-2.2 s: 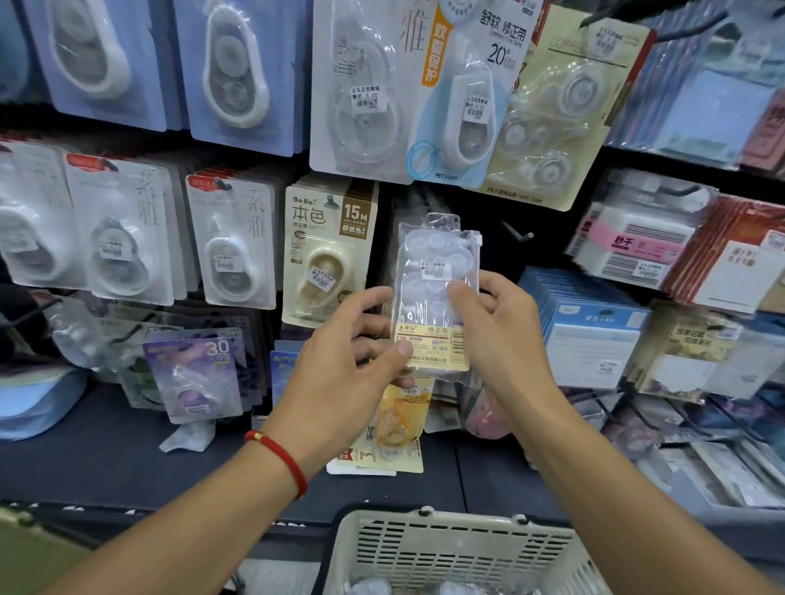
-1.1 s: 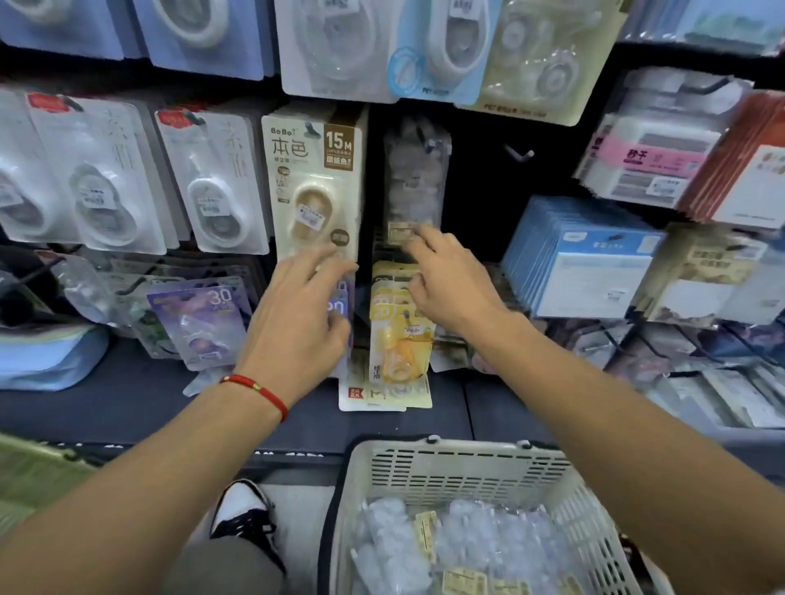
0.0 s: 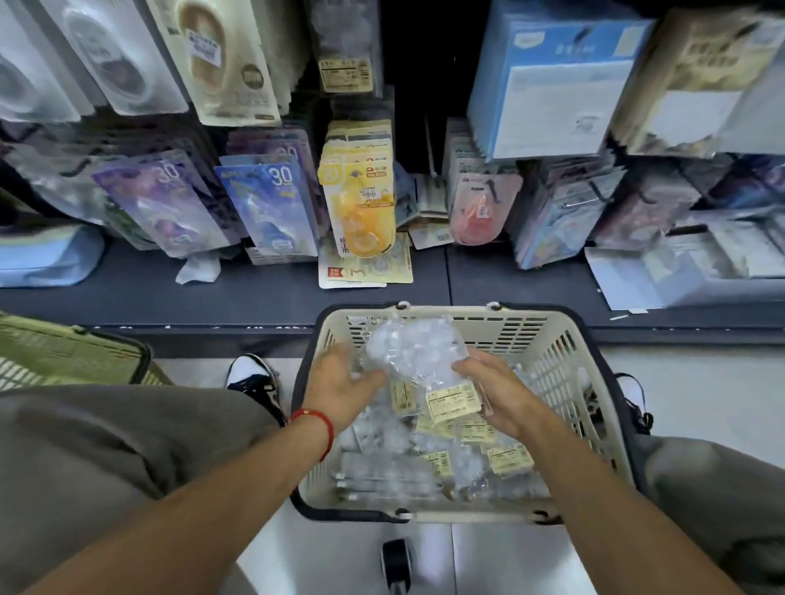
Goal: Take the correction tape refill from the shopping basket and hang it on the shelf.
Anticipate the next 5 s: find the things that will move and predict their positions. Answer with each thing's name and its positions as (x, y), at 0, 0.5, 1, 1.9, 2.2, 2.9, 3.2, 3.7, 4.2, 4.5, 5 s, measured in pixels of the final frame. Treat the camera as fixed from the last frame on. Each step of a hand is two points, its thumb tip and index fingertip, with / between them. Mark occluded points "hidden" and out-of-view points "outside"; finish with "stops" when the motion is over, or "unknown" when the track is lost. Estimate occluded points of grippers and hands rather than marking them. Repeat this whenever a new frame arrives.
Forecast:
clear correction tape refill pack: hidden hidden hidden hidden hidden (477, 262) (427, 141) (326, 41) (303, 24) (305, 26) outside
bunch of clear refill packs: (415, 364) (345, 357) (347, 371) (373, 379) (364, 382) (420, 262) (334, 138) (156, 40) (116, 35) (116, 38) (145, 43)
left hand: (386, 372)/(368, 357) (339, 339)/(343, 336) (358, 375)/(340, 349) (381, 370)/(369, 348) (369, 375)/(355, 354) (447, 242)/(410, 231) (379, 118)/(335, 104) (191, 25)/(120, 14) (148, 11)/(67, 3) (145, 12)/(63, 4) (190, 15)/outside
right hand: (449, 366)/(439, 360) (451, 322)/(439, 322) (454, 391)/(483, 393) (442, 344)/(451, 348) (423, 412)/(466, 384) (491, 238)/(487, 257) (449, 54)/(462, 108) outside/(371, 13) outside/(346, 7) outside/(361, 9) (306, 8)/(320, 8)

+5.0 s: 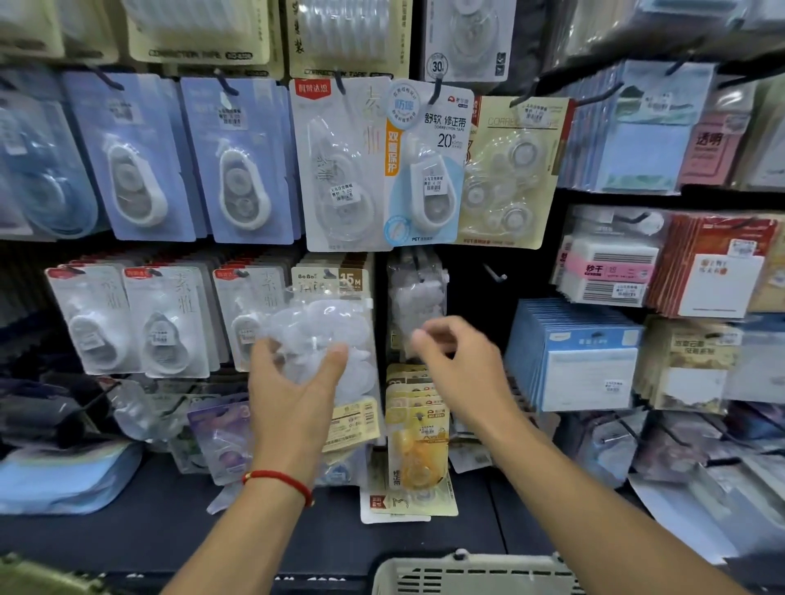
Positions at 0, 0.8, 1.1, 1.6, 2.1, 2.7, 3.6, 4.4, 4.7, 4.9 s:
clear correction tape refill pack: (331, 368) (419, 343) (419, 300) hidden hidden hidden hidden hidden hidden hidden
clear correction tape refill pack: hidden (329, 382) (365, 388) (423, 348) (423, 303) hidden hidden hidden hidden hidden
bunch of clear refill packs: (321, 366) (320, 376) (352, 380) (340, 374) (366, 369) (420, 343) (412, 332) stops
left hand: (345, 340)/(287, 323) (324, 333)/(285, 328) (374, 348)/(340, 335) (340, 355)/(329, 338) (368, 364)/(361, 332) (397, 369)/(383, 328) (361, 431)/(369, 373) outside outside outside
right hand: (416, 330)/(420, 324) (446, 321)/(435, 333) (405, 343)/(404, 349) (446, 335)/(443, 350) (424, 336)/(422, 328) (443, 318)/(432, 324) (431, 387)/(410, 343) outside outside outside

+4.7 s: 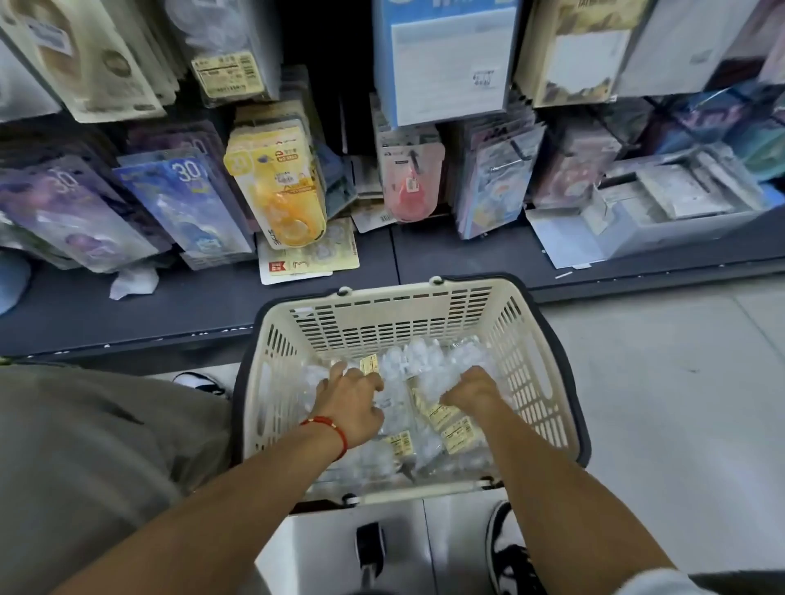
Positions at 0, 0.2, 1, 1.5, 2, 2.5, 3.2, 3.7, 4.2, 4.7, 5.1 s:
clear correction tape refill pack: hidden hidden (453, 387) (450, 401) (414, 308) (211, 90) outside outside hidden hidden hidden
clear correction tape refill pack: hidden hidden hidden hidden hidden hidden hidden (12, 51) (162, 13) (150, 9) (170, 36)
bunch of clear refill packs: (343, 390) (351, 390) (337, 388) (342, 378) (321, 319) (83, 50) outside (34, 66) (77, 66) (45, 58) (38, 50)
left hand: (374, 407)/(379, 384) (385, 393)/(383, 375) (344, 395)/(335, 360) (334, 361)/(331, 359) (314, 299)/(303, 292) (48, 9)/(19, 20) outside outside (37, 29)/(15, 22) outside outside
right hand: (440, 400)/(463, 382) (471, 387)/(481, 362) (467, 402)/(467, 359) (454, 421)/(477, 389) (417, 294)/(414, 294) (184, 10)/(199, 38) outside outside outside/(200, 11) outside outside/(210, 17)

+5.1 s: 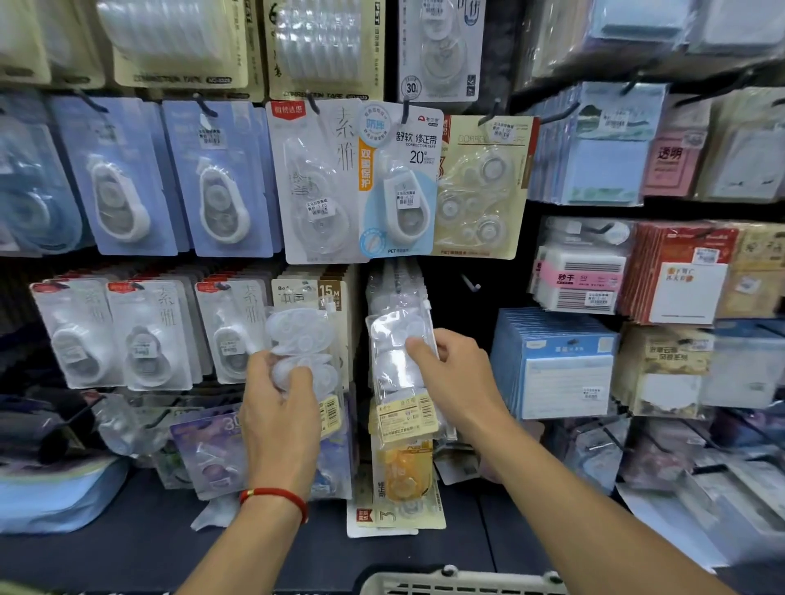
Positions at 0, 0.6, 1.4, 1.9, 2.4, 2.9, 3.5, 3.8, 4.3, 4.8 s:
bunch of clear refill packs: (307, 362) (298, 358) (400, 355) (384, 301) stops
beige shopping basket: (460, 584) (460, 584) (460, 584) (460, 584) outside outside stops
left hand: (298, 366)/(299, 361) (290, 366)/(284, 354) (373, 375)/(362, 341) (390, 433)/(388, 369) (414, 586)/(427, 557) outside outside outside outside outside
right hand: (412, 337)/(435, 367) (415, 318)/(428, 349) (420, 331)/(424, 361) (420, 403)/(389, 349) outside outside outside outside outside outside

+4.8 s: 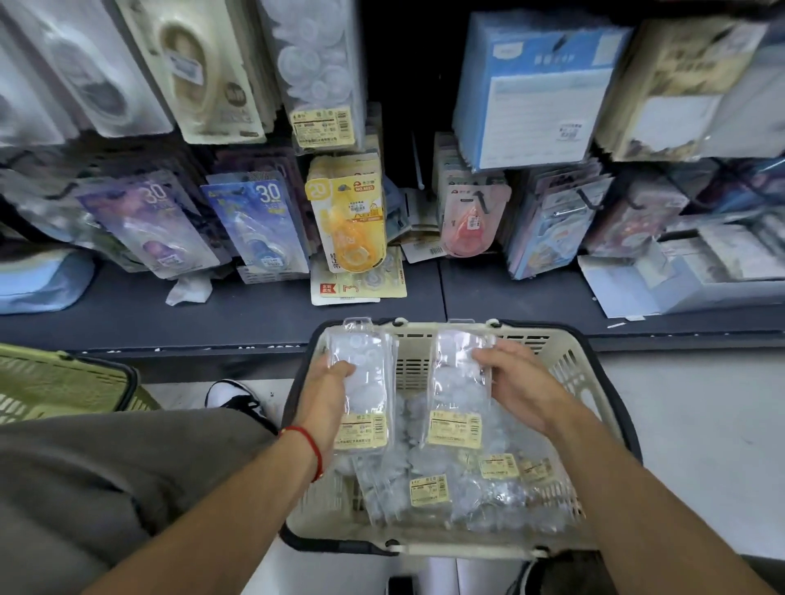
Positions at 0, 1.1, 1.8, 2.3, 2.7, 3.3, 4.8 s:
clear correction tape refill pack: (457, 390) (415, 8) outside outside outside hidden hidden
clear correction tape refill pack: hidden hidden (300, 100) (387, 85) (426, 54) outside hidden
bunch of clear refill packs: (361, 388) (294, 115) (291, 92) (325, 102) (317, 111) (353, 105) (422, 85)
left hand: (356, 359)/(355, 343) (271, 81)/(281, 54) (271, 65)/(273, 21) (330, 67)/(309, 51) (298, 87)/(278, 48) (343, 108)/(314, 42) (379, 118)/(360, 30)
right hand: (468, 357)/(457, 353) (462, 13)/(454, 31) (442, 50)/(462, 19) (407, 77)/(401, 65) (449, 32)/(444, 34) (374, 103)/(391, 98) (456, 49)/(446, 63)

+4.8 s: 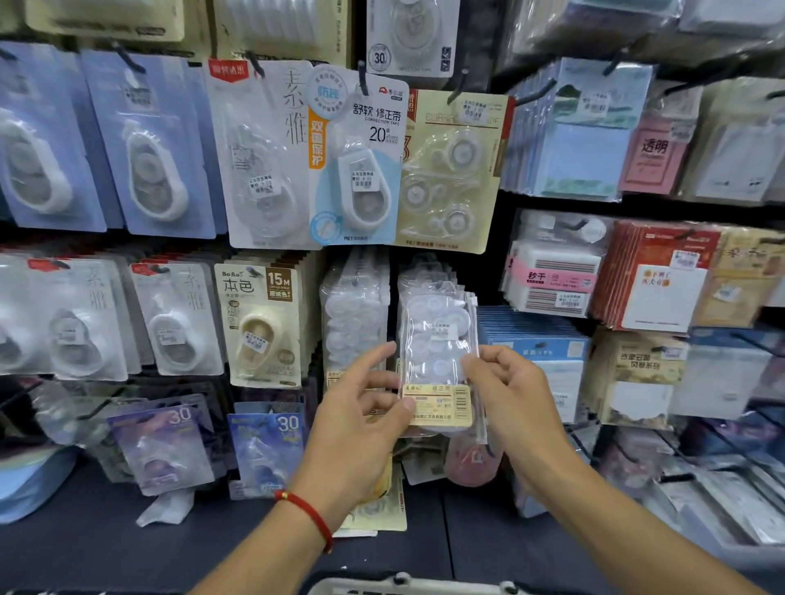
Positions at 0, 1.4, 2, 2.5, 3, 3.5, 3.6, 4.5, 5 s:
bunch of clear refill packs: (437, 362) (420, 375) stops
bunch of clear refill packs: hidden outside outside outside outside outside outside outside (432, 488)
clear correction tape refill pack: hidden hidden hidden hidden hidden hidden hidden outside (475, 509)
left hand: (406, 402)/(397, 344) outside outside outside outside outside outside outside (472, 500)/(425, 431)
right hand: (466, 355)/(458, 361) outside outside outside outside outside outside outside (450, 425)/(472, 401)

